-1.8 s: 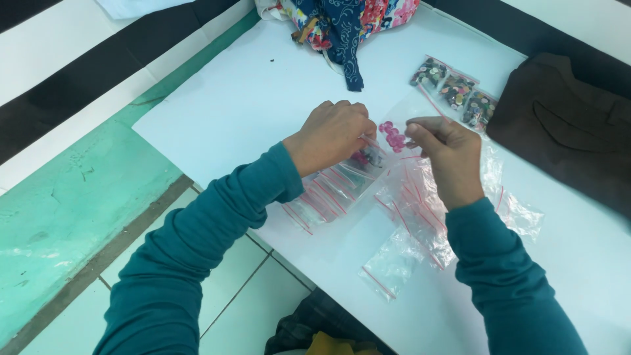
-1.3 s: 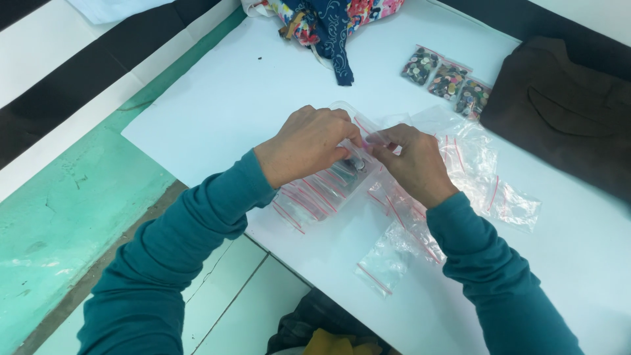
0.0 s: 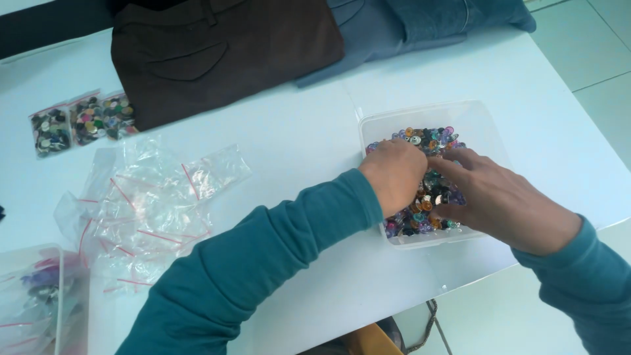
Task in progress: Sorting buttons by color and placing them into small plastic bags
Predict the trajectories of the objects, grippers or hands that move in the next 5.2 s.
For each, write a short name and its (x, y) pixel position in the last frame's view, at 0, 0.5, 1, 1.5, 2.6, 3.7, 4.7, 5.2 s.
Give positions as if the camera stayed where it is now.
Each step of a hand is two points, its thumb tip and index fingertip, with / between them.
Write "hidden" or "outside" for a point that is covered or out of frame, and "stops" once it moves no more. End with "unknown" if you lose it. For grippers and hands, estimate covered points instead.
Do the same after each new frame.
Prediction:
left hand: (399, 179)/(408, 177) (403, 165)/(406, 173) (399, 164)/(402, 167) (404, 234)/(411, 207) (400, 207)/(414, 149) (420, 234)/(429, 140) (433, 183)/(442, 126) (409, 185)/(423, 132)
right hand: (436, 213)/(425, 161) (425, 200)/(424, 187) (441, 158)/(443, 146) (446, 227)/(433, 178) (456, 225)/(443, 152) (453, 159)/(440, 135) (451, 149)/(435, 152) (453, 152)/(436, 125)

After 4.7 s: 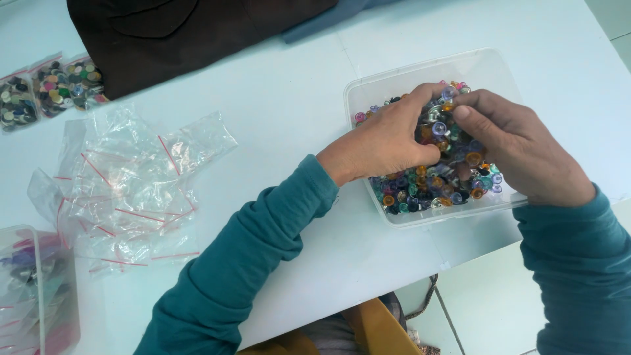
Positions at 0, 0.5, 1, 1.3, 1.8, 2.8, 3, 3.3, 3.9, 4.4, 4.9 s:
left hand: (438, 153)/(451, 85) (411, 156)/(429, 94) (403, 217)/(430, 120) (407, 191)/(419, 132) (445, 134)/(453, 99) (448, 109)/(466, 82) (435, 110)/(448, 91) (424, 128)/(433, 126) (429, 134)/(445, 114) (334, 146)/(328, 110) (262, 171)/(250, 140)
right hand: (461, 113)/(442, 118) (463, 117)/(444, 85) (427, 149)/(431, 121) (426, 187)/(426, 125) (465, 127)/(458, 97) (468, 124)/(460, 108) (461, 122)/(448, 110) (448, 138)/(438, 120) (446, 140)/(437, 131) (356, 150)/(342, 140) (273, 166)/(256, 150)

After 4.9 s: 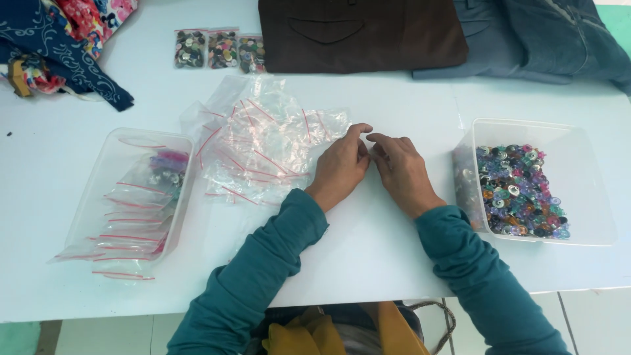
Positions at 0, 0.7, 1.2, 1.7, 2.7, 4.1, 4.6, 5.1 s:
orange button: hidden hidden hidden hidden (406, 159) (354, 169) stops
orange button: hidden hidden hidden hidden (476, 190) (367, 166) stops
left hand: (367, 159)/(368, 131) (370, 156)/(372, 126) (497, 182)/(516, 175) (463, 188)/(478, 198) (405, 167)/(423, 142) (472, 191)/(477, 180) (489, 214)/(486, 215) (486, 195)/(489, 205)
right hand: (378, 158)/(372, 140) (386, 160)/(383, 137) (541, 191)/(532, 177) (527, 210)/(508, 197) (473, 197)/(480, 181) (510, 197)/(509, 185) (504, 209)/(497, 202) (518, 206)/(509, 194)

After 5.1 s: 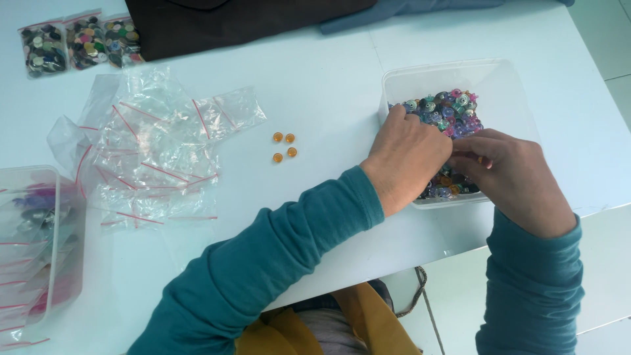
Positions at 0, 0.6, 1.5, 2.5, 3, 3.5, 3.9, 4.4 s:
orange button: hidden (319, 177) (277, 172) (270, 175) stops
orange button: hidden hidden hidden hidden hidden hidden (299, 185) (287, 189)
orange button: hidden hidden hidden hidden hidden (459, 153) (326, 189) (303, 184)
left hand: (423, 156)/(427, 168) (320, 185)/(333, 169) (278, 175)/(276, 143) (430, 181)/(434, 185) (441, 166)/(441, 182) (442, 151)/(437, 134) (291, 188)/(280, 185) (278, 194)/(273, 184)
right hand: (456, 163)/(446, 151) (421, 156)/(422, 139) (295, 174)/(287, 159) (454, 185)/(453, 181) (452, 181)/(455, 182) (461, 156)/(461, 146) (315, 198)/(311, 184) (293, 188)/(292, 182)

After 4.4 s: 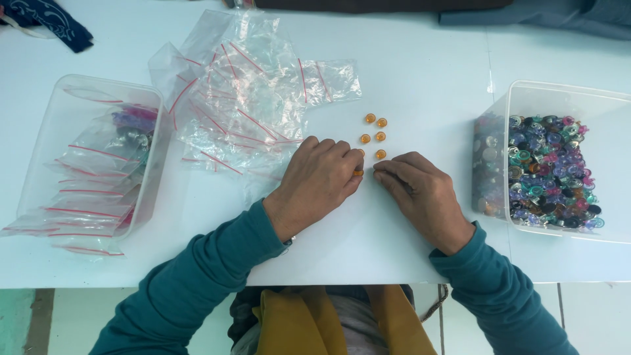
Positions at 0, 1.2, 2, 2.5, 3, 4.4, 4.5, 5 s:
orange button: hidden hidden hidden (592, 200) (588, 201) (385, 192) (379, 192) (371, 191)
left hand: (358, 176)/(355, 164) (538, 201)/(544, 212) (543, 191)/(551, 198) (547, 200)/(544, 203) (539, 195)/(542, 200) (357, 201)/(353, 190) (359, 200)/(353, 190) (339, 177)/(336, 170)
right hand: (379, 173)/(378, 167) (580, 220)/(573, 221) (579, 216)/(572, 207) (598, 212)/(594, 198) (592, 212)/(591, 198) (389, 196)/(385, 185) (383, 193)/(379, 183) (376, 187)/(370, 168)

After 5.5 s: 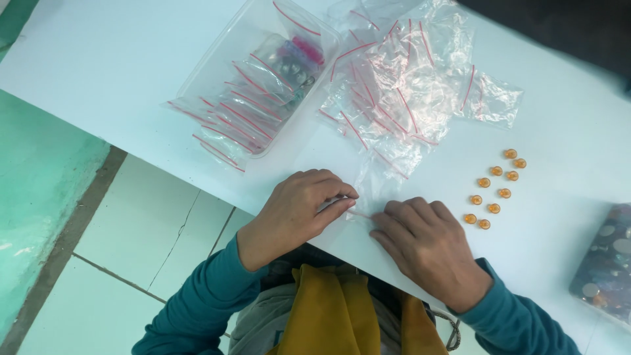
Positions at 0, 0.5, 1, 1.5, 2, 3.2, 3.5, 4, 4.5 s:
empty clear zip bag: (375, 189) (460, 168) (534, 136) (507, 143) (510, 152) (509, 122) (513, 135) (508, 140) (506, 144)
orange button: (520, 164) (520, 164) (520, 164) (520, 164) hidden hidden hidden (569, 144) (556, 152)
left hand: (352, 202)/(354, 196) (455, 195)/(474, 151) (541, 139)/(536, 135) (514, 141)/(502, 144) (530, 176)/(556, 115) (539, 157)/(556, 97) (534, 171)/(552, 114) (533, 176)/(551, 119) (531, 177)/(549, 122)
right hand: (372, 230)/(378, 218) (502, 182)/(501, 178) (590, 152)/(602, 143) (534, 163)/(538, 152) (517, 169)/(520, 168) (522, 156)/(530, 144) (504, 159)/(506, 153) (565, 150)/(579, 137) (554, 159)/(568, 141)

